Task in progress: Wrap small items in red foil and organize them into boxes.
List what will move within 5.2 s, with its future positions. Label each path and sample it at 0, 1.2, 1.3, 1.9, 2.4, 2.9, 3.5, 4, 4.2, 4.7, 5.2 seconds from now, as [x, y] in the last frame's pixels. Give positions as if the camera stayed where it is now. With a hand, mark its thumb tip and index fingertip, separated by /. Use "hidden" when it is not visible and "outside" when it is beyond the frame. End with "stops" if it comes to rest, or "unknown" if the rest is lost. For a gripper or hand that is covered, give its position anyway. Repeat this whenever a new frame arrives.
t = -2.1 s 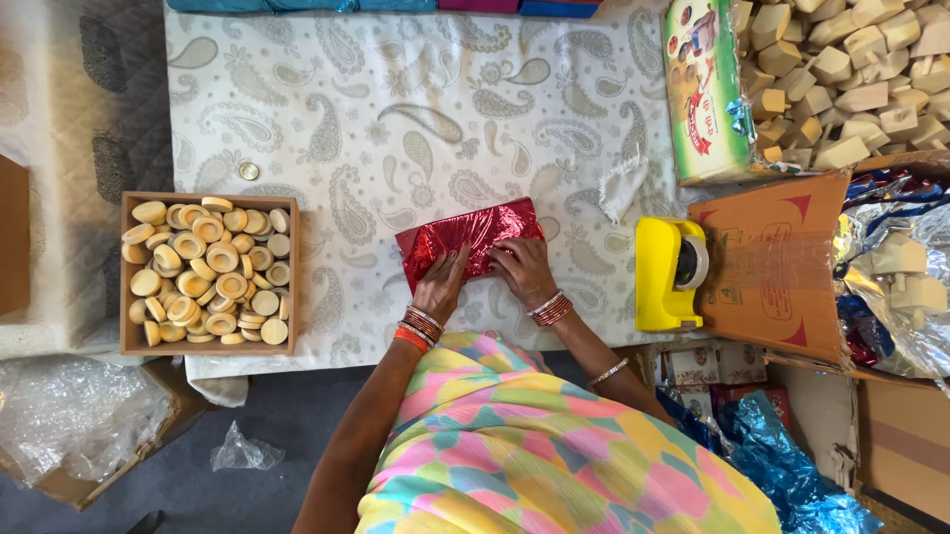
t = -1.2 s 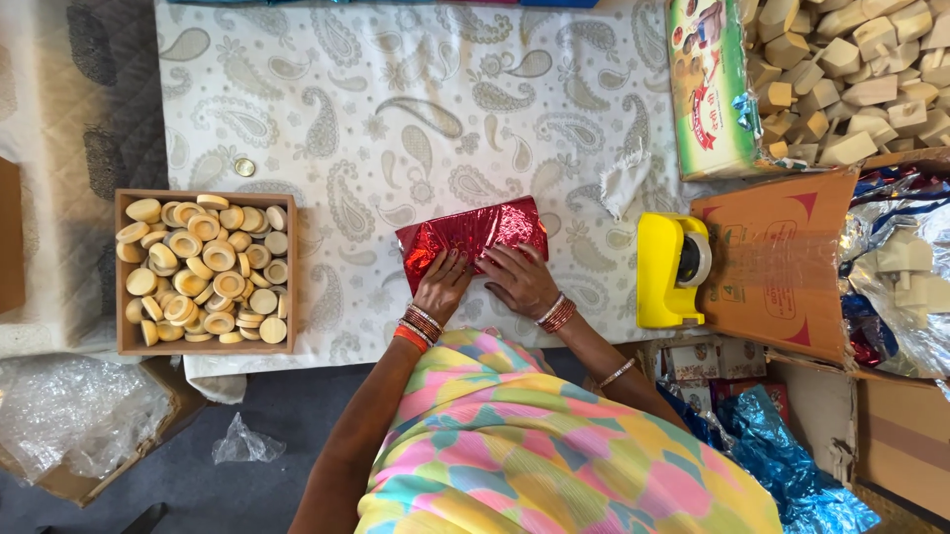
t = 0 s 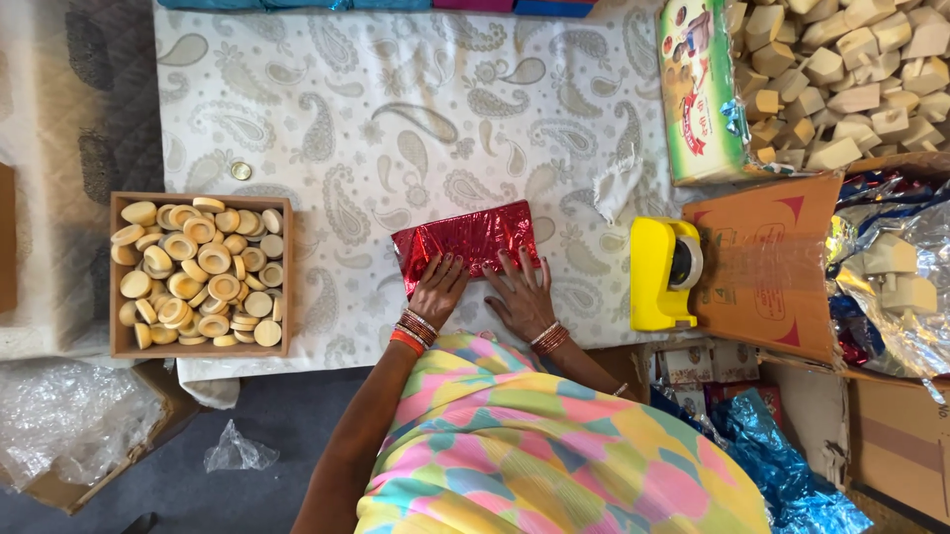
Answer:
left hand: [458, 288]/[464, 270] [448, 229]/[452, 207] [447, 234]/[446, 214] [441, 254]/[431, 236] [461, 273]/[455, 240] [479, 285]/[483, 258] [462, 269]/[477, 257] [445, 283]/[467, 270] [442, 265]/[444, 239] [477, 273]/[487, 243] [498, 266]/[504, 227]
right hand: [487, 299]/[486, 266] [485, 282]/[470, 258] [487, 285]/[475, 262] [505, 265]/[511, 251] [518, 252]/[517, 241] [515, 274]/[496, 253] [512, 298]/[484, 281] [503, 307]/[480, 289] [507, 306]/[481, 290] [559, 279]/[553, 262] [704, 347]/[709, 337]

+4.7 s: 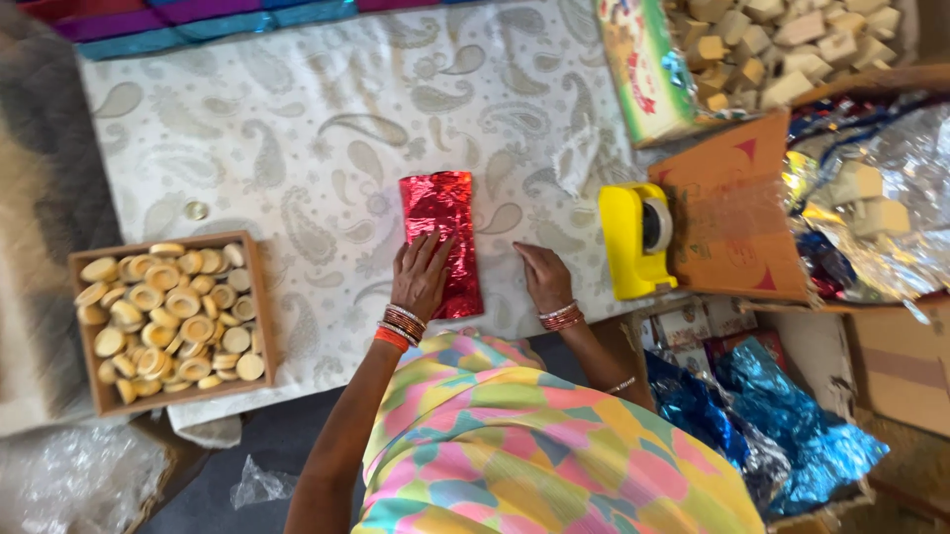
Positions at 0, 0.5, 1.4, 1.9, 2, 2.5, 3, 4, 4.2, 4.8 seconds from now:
left hand: [445, 268]/[448, 237] [467, 257]/[464, 218] [445, 250]/[462, 220] [452, 281]/[464, 225] [453, 282]/[464, 222] [452, 285]/[462, 214] [454, 289]/[462, 206] [461, 294]/[458, 198] stops
right hand: [527, 259]/[517, 243] [685, 299]/[688, 287] [664, 286]/[661, 274] [667, 280]/[667, 271] [666, 281]/[669, 271] [662, 293]/[687, 275] [649, 302]/[674, 289] [609, 312]/[618, 303] [570, 279]/[572, 272] [481, 233]/[476, 228]

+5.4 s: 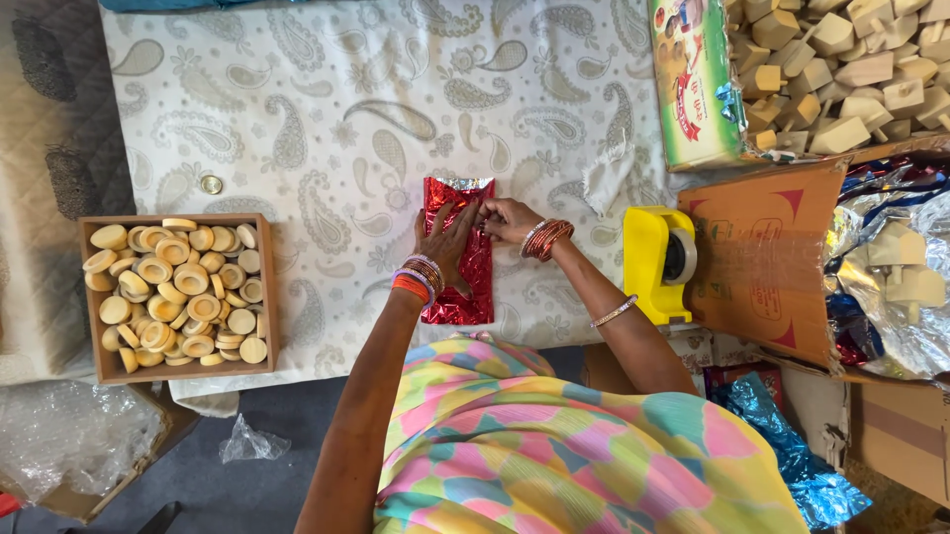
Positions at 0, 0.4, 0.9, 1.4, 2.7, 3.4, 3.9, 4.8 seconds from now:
right hand: [481, 226]/[479, 223] [481, 226]/[485, 223] [489, 233]/[490, 212] [480, 242]/[478, 215] [482, 243]/[486, 216] [489, 269]/[493, 247] [481, 281]/[486, 271] [479, 283]/[485, 258]

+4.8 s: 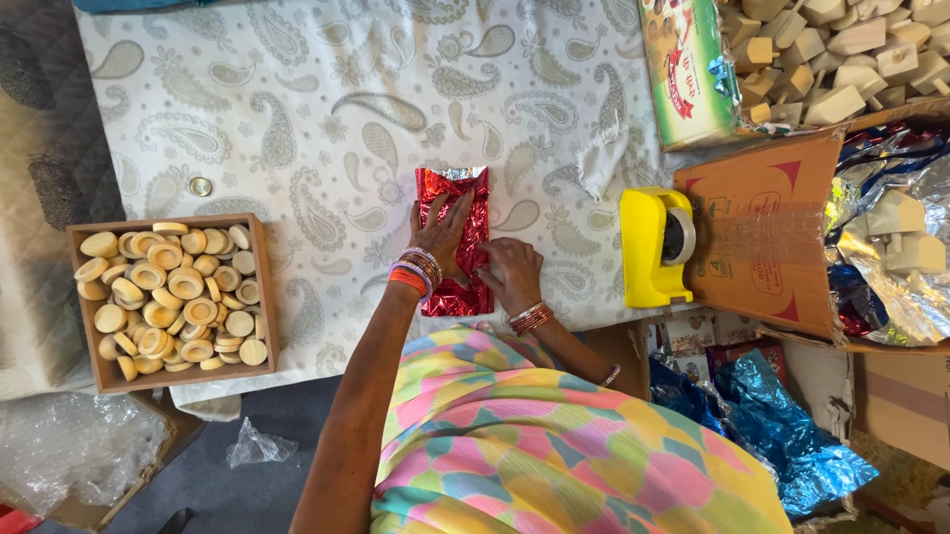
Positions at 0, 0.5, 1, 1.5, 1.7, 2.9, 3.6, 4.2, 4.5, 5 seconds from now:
box wrapped in red foil: [454, 242] [454, 243] [454, 242] [453, 243] [452, 245] [458, 234] [457, 199] [452, 205] stops
left hand: [465, 291]/[470, 191] [464, 292]/[469, 191] [465, 290]/[471, 192] [464, 292]/[475, 196] [470, 291]/[464, 200] [402, 254]/[407, 234] [430, 237]/[416, 212] [440, 236]/[440, 208] [445, 239]/[447, 211] [439, 241]/[448, 214]
right hand: [477, 272]/[482, 247] [478, 266]/[499, 222] [486, 266]/[500, 229] [509, 258]/[509, 246] [504, 273]/[503, 256] [496, 264]/[497, 234] [482, 232]/[501, 193] [484, 232]/[486, 200] [476, 235]/[477, 207] [512, 192]/[504, 193]

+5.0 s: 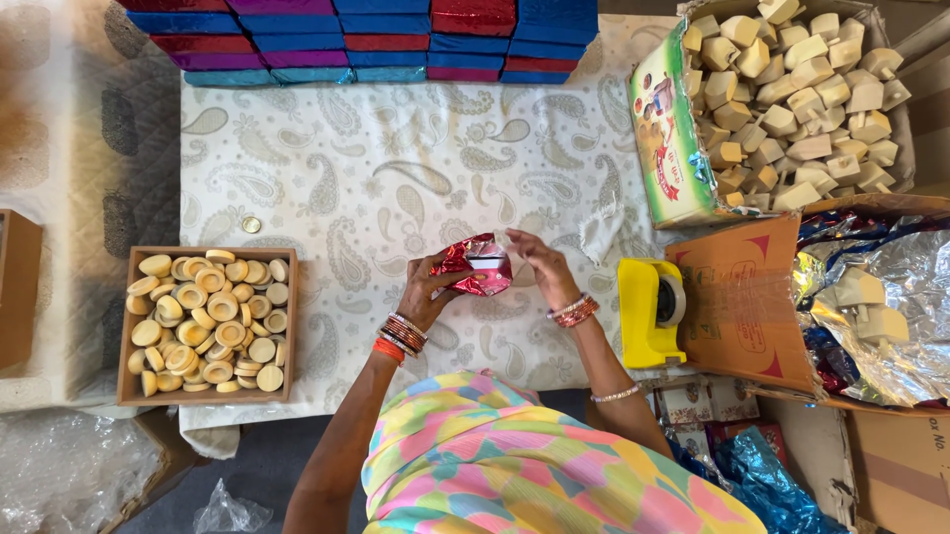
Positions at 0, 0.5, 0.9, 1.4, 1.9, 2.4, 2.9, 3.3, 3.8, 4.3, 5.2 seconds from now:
left hand: [458, 294]/[469, 271] [460, 296]/[471, 272] [464, 294]/[471, 270] [467, 298]/[472, 270] [473, 300]/[473, 267] [459, 289]/[478, 282] [445, 291]/[446, 265] [457, 280]/[470, 271] [455, 287]/[451, 269] [454, 282]/[467, 273] [452, 279]/[463, 263]
right hand: [526, 256]/[519, 257] [507, 273]/[505, 265] [500, 273]/[496, 264] [494, 268]/[507, 210] [491, 266]/[482, 237] [494, 263]/[483, 241] [494, 261]/[484, 243] [493, 266]/[479, 239] [498, 265]/[480, 253] [507, 266]/[481, 255] [502, 264]/[487, 242]

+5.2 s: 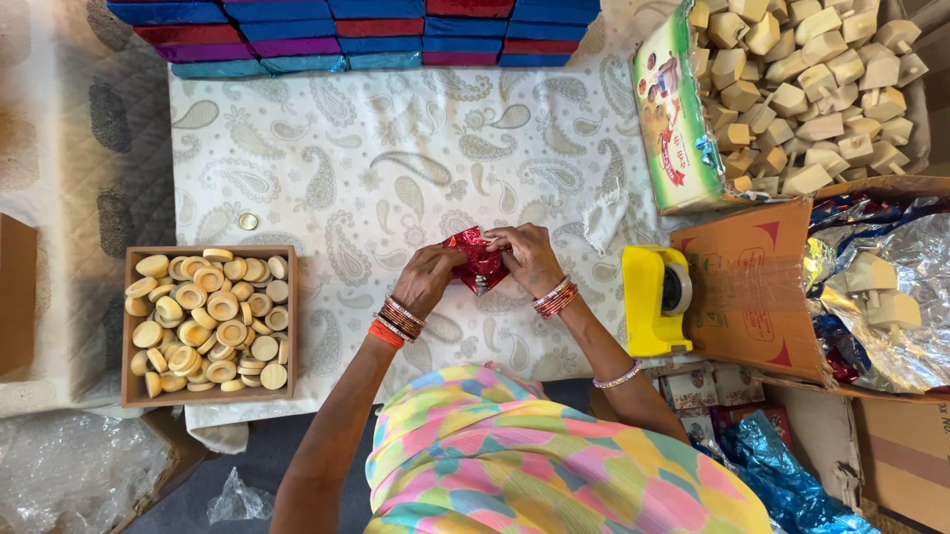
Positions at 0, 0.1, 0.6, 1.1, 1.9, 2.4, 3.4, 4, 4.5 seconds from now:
left hand: [451, 272]/[463, 255] [452, 271]/[466, 254] [455, 274]/[467, 261] [462, 276]/[465, 268] [464, 270]/[453, 263] [461, 271]/[465, 248] [462, 264]/[454, 263] [465, 279]/[459, 277] [464, 273]/[447, 256]
right hand: [502, 255]/[487, 234] [506, 253]/[490, 233] [508, 283]/[499, 233] [495, 277]/[491, 264] [492, 266]/[490, 256] [492, 265]/[488, 253] [492, 272]/[489, 258] [486, 271]/[493, 267] [483, 268]/[488, 269]

